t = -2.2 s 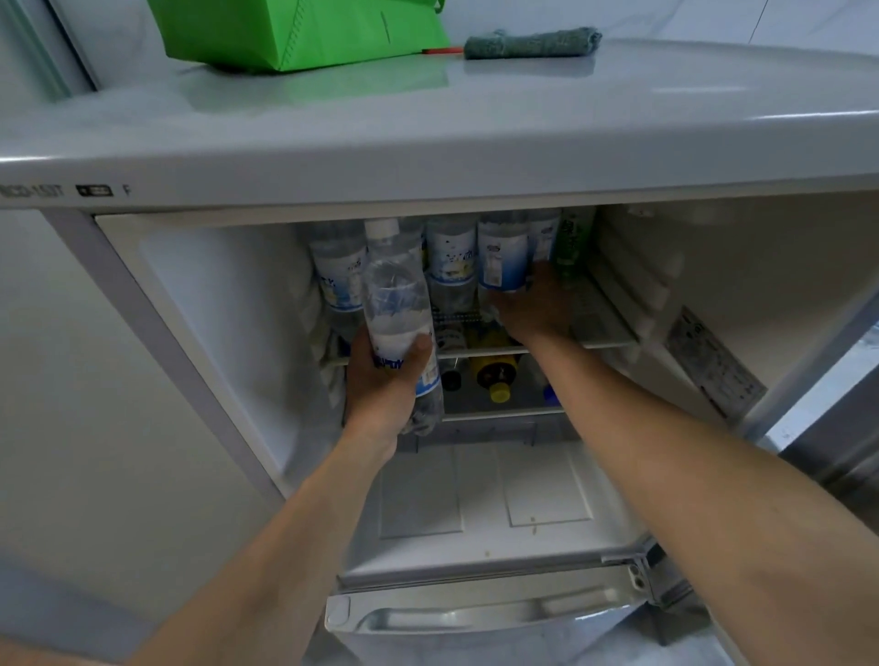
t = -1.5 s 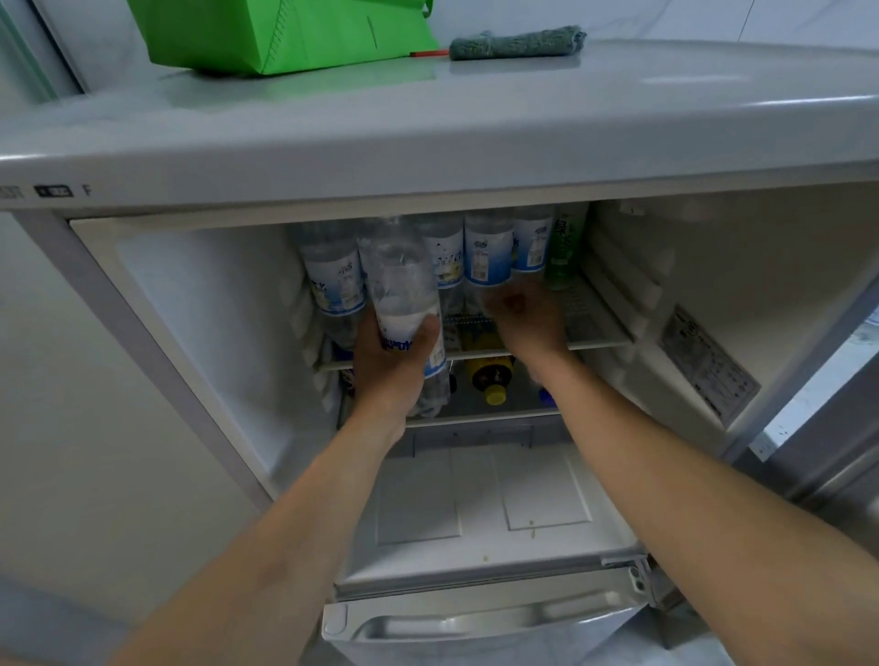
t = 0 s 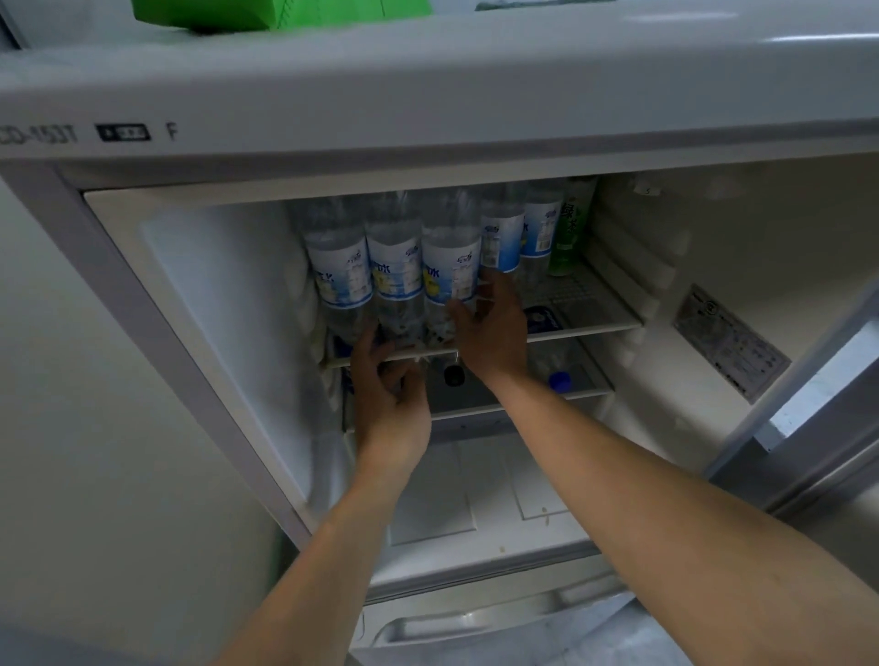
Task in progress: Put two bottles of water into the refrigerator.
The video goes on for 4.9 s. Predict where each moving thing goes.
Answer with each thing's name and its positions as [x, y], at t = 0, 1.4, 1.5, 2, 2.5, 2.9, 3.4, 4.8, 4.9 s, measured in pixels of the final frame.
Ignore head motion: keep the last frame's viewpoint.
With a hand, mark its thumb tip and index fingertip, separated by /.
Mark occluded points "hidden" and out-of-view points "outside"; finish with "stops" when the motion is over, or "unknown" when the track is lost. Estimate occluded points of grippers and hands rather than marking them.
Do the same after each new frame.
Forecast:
left hand: [410, 368]/[372, 325] outside outside outside outside outside outside outside outside
right hand: [451, 303]/[476, 273] outside outside outside unknown

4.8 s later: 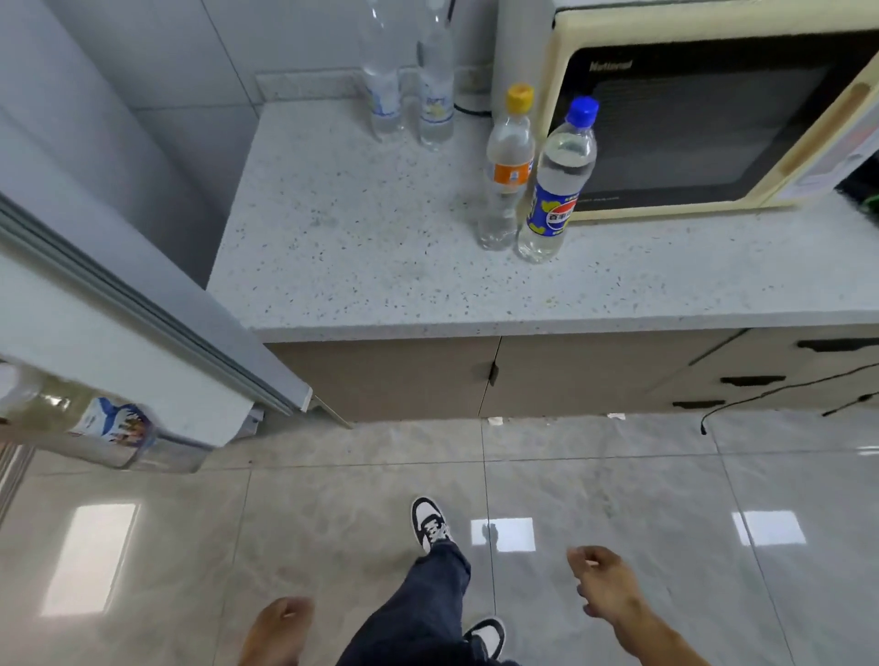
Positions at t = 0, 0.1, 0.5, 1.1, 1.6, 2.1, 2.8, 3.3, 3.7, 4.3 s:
clear water bottle with white cap and lemon label: [382, 76] [382, 76] [382, 76] [382, 76] [382, 80] [373, 146] [371, 207] [371, 234] [374, 353] [298, 654]
clear water bottle with white cap and lemon label: [435, 80] [435, 80] [435, 80] [435, 80] [436, 77] [428, 102] [435, 195] [448, 206] [487, 312] [375, 539]
left hand: [313, 603]/[312, 619] [324, 565]/[327, 576] [384, 329]/[389, 327] outside [390, 16]/outside [383, 109]/[381, 92] [388, 191]/[349, 148] [398, 230]/[356, 196] [385, 336]/[368, 333] outside/[307, 643]
right hand: [568, 553]/[570, 567] [561, 527]/[563, 542] [460, 323]/[461, 327] outside [426, 25]/[430, 10] [418, 65]/[420, 49] [412, 173]/[442, 144] [419, 222]/[446, 192] [470, 309]/[470, 300] [341, 546]/[347, 538]

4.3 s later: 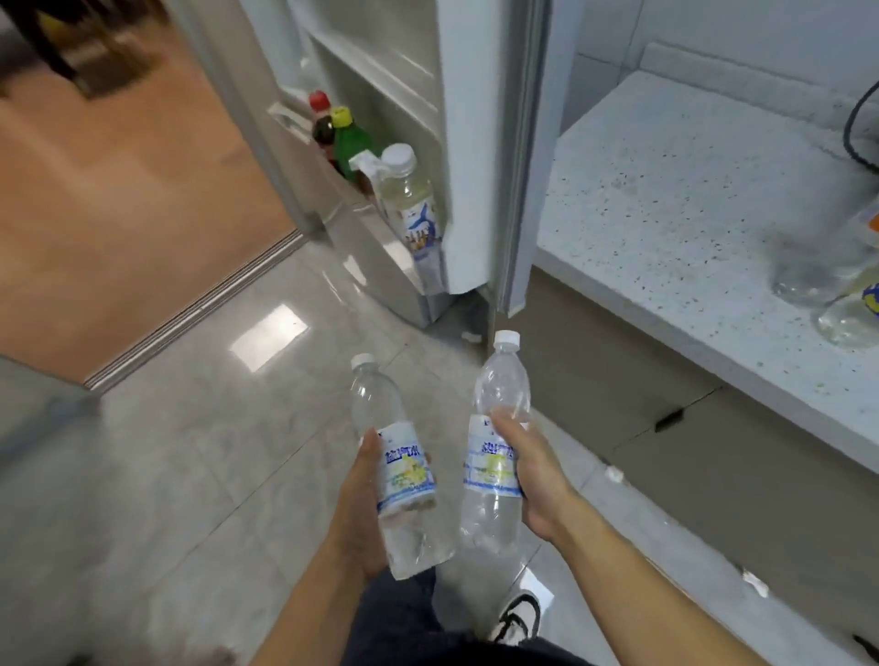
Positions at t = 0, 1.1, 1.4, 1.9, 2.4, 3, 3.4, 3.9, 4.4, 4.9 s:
clear water bottle with white cap and lemon label: [398, 464] [28, 301] [47, 210] [104, 124] [140, 17] outside outside outside outside outside
clear water bottle with white cap and lemon label: [496, 442] [99, 273] [94, 184] [140, 116] [150, 33] outside outside outside outside outside
left hand: [384, 433]/[425, 454] outside/[65, 291] [15, 177]/[83, 210] [97, 103]/[133, 129] [157, 19]/[166, 21] outside outside outside outside outside
right hand: [489, 415]/[484, 420] [96, 255]/[97, 278] [89, 169]/[100, 190] [138, 106]/[170, 140] [167, 27]/[209, 55] outside outside outside outside outside

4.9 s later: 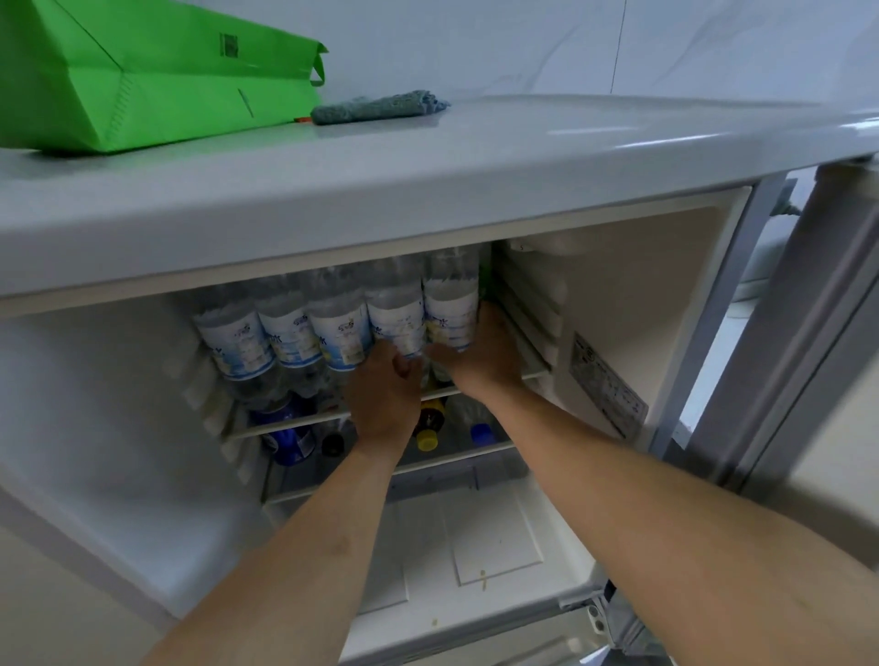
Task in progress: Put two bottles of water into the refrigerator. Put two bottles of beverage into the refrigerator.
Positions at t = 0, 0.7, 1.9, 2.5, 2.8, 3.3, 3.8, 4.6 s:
clear water bottle with white cap and lemon label: [450, 302] [473, 285] [475, 295] hidden hidden hidden hidden hidden
left hand: [414, 360]/[401, 375] [411, 362]/[395, 377] [474, 468]/[471, 449] outside outside outside outside outside
right hand: [423, 341]/[459, 314] [453, 308]/[485, 281] [547, 458]/[539, 459] outside unknown

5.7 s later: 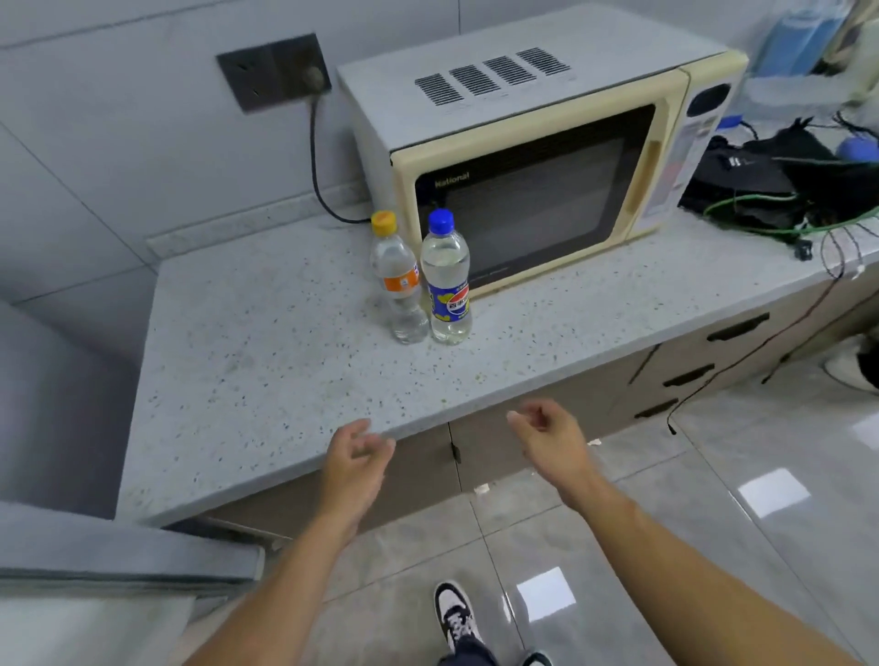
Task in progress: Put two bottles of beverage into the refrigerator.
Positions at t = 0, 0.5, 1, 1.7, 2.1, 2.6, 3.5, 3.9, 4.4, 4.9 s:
Fanta bottle with yellow cap and orange label: [398, 280] [401, 283] [370, 306] [319, 605] outside outside outside outside outside outside
Pepsi bottle with blue cap and blue label: [446, 279] [449, 280] [466, 295] [436, 502] outside outside outside outside outside outside
left hand: [389, 438]/[371, 419] [421, 286]/[380, 265] [391, 291]/[366, 287] [307, 605]/[324, 575] outside unknown
right hand: [509, 413]/[516, 409] [424, 294]/[454, 261] [436, 302]/[455, 275] [408, 521]/[410, 503] outside outside outside outside outside outside

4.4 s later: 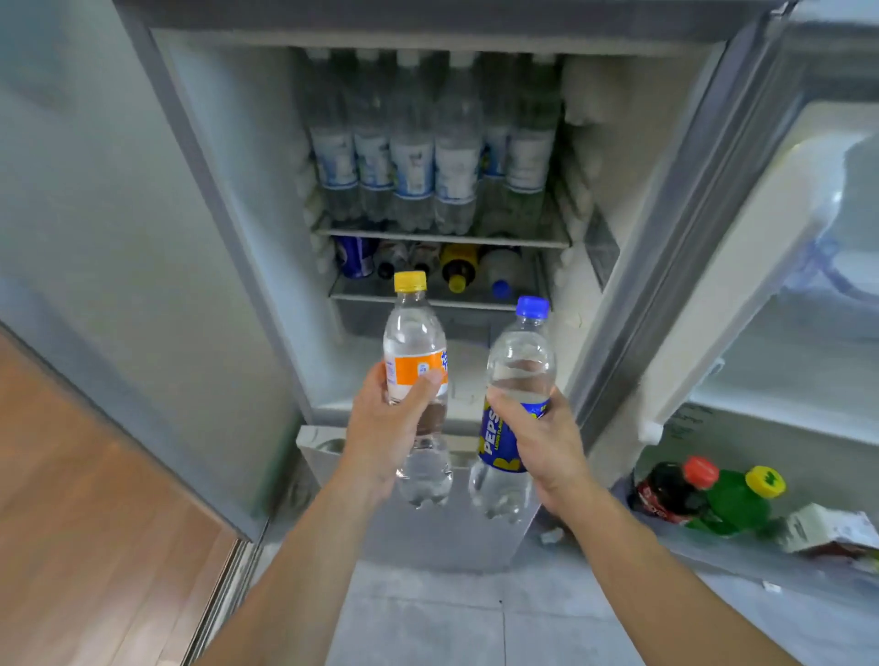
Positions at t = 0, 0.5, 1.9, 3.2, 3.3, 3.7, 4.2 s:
Fanta bottle with yellow cap and orange label: [418, 389] [465, 176] [494, 146] [491, 153] [491, 153] [491, 155] [492, 147]
Pepsi bottle with blue cap and blue label: [514, 408] [555, 196] [541, 165] [537, 162] [537, 162] [537, 162] [543, 168]
left hand: [439, 372]/[426, 361] [493, 188]/[457, 156] [503, 172]/[471, 132] [424, 189]/[392, 162] [423, 187]/[389, 156] [425, 187]/[384, 151] [495, 200]/[470, 152]
right hand: [487, 394]/[499, 379] [517, 194]/[553, 183] [515, 179]/[551, 162] [492, 200]/[495, 200] [492, 203]/[489, 212] [491, 202]/[492, 206] [513, 201]/[557, 192]

